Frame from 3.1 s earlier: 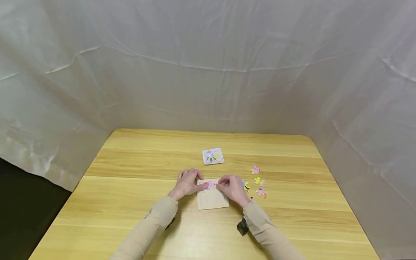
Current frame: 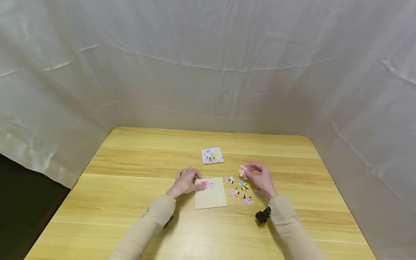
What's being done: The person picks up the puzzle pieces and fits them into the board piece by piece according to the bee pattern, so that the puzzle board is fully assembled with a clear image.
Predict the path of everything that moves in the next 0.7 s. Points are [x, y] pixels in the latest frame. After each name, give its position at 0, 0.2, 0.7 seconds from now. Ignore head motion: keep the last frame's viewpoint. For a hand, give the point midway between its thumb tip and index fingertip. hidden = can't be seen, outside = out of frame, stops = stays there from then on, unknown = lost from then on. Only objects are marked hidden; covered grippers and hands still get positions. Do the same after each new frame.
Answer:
pink corner puzzle piece with flower: [244, 171] [238, 171] [228, 174]
right hand: [246, 169] [240, 171] [231, 174]

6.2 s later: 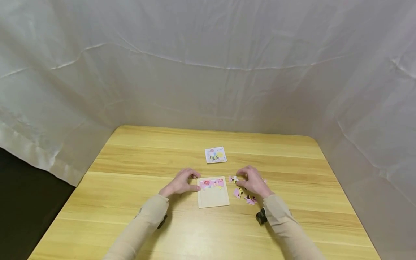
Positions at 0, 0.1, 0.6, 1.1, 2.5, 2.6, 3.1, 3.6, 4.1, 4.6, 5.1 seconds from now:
pink puzzle piece with white bee wing: [233, 178] [233, 178] [233, 178] [232, 177] [209, 186] [208, 188] [206, 192] stops
right hand: [238, 178] [237, 179] [235, 179] [235, 179] [214, 188] [213, 189] [211, 191] stops

